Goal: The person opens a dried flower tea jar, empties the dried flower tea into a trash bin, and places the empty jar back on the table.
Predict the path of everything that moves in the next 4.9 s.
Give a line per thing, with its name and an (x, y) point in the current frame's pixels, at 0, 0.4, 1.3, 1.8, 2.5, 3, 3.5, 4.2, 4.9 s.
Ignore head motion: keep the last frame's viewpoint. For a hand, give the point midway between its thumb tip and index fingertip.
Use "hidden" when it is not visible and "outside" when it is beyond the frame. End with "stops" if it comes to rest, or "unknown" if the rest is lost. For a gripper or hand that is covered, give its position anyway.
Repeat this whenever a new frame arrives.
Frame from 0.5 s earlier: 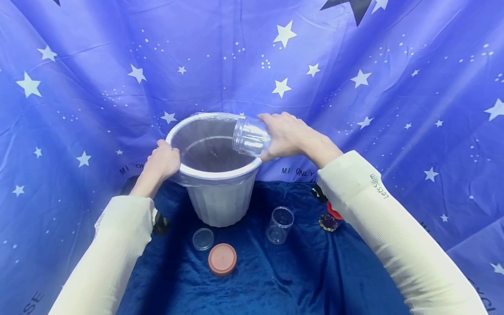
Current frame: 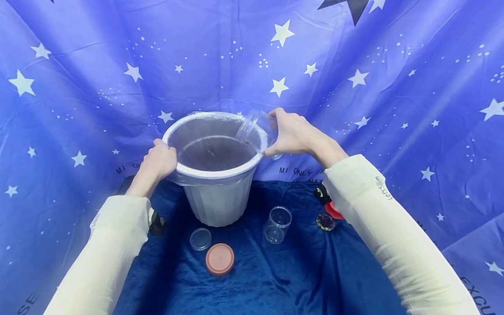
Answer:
empty clear wide jar: (258, 131) (266, 129) (288, 125) (295, 132) (298, 147) (297, 158) (296, 168) (295, 186) (291, 194)
right hand: (273, 134) (278, 130) (297, 123) (304, 131) (308, 145) (307, 157) (305, 168) (305, 185) (301, 194)

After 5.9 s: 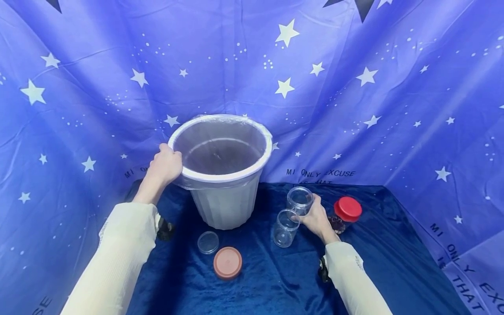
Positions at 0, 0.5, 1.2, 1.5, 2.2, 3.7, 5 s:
right hand: (309, 205) (309, 206) (310, 207) (310, 207) (310, 208) (316, 202) (317, 194)

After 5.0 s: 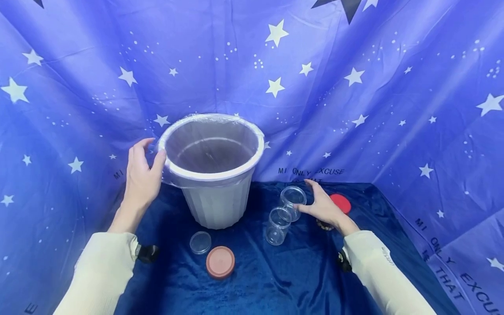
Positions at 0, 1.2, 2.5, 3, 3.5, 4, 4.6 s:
red jar lid: (340, 204) (340, 204) (340, 204) (340, 204) (334, 204) (328, 203) (325, 204)
left hand: (162, 144) (264, 189) (286, 215) (287, 213) (283, 203) (280, 207) (276, 212)
right hand: (307, 192) (319, 195) (329, 196) (343, 198) (341, 212) (337, 217) (334, 215)

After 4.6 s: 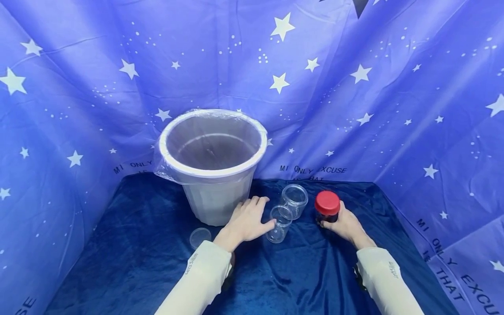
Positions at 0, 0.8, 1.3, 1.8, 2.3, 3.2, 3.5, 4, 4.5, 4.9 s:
clear jar of dried flower tea: (325, 215) (323, 215) (325, 210) (319, 204) (317, 200) (300, 200) (297, 202) (288, 209) (282, 216) (278, 223)
red jar lid: (328, 203) (319, 205) (318, 201) (307, 198) (302, 195) (283, 199) (279, 200) (269, 211) (261, 215) (255, 218)
left hand: (278, 210) (276, 214) (274, 214) (276, 211) (282, 207) (286, 198) (284, 200) (280, 210) (276, 215) (271, 219)
right hand: (336, 215) (332, 213) (334, 210) (326, 206) (324, 201) (303, 200) (300, 202) (293, 209) (284, 216) (279, 223)

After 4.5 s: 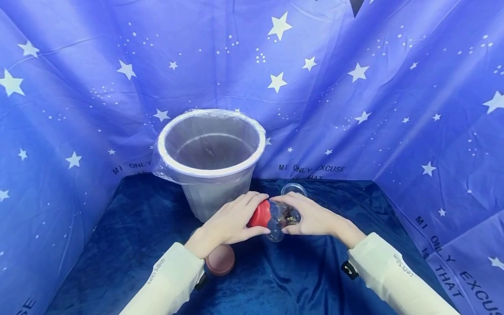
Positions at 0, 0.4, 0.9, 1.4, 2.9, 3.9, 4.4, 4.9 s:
clear jar of dried flower tea: (281, 215) (277, 222) (272, 227) (267, 230) (268, 225) (282, 230) (282, 230) (278, 229)
red jar lid: (259, 214) (254, 217) (250, 219) (248, 222) (249, 218) (263, 224) stops
left hand: (275, 214) (270, 218) (264, 220) (260, 218) (260, 214) (275, 223) (277, 229) (275, 222)
right hand: (283, 215) (278, 221) (275, 229) (270, 235) (271, 229) (285, 237) (281, 239) (279, 239)

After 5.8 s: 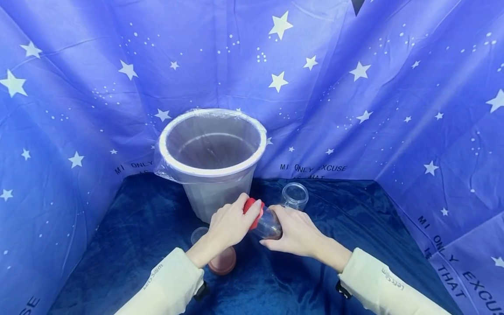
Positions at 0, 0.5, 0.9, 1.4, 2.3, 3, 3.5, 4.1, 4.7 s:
clear jar of dried flower tea: (267, 223) (268, 221) (277, 218) stops
red jar lid: (253, 213) (252, 211) (259, 210) (262, 210) (262, 217) (260, 216) stops
left hand: (261, 206) (264, 199) (274, 207) (267, 217) (273, 223) (274, 213) (271, 206) (267, 204) (266, 204)

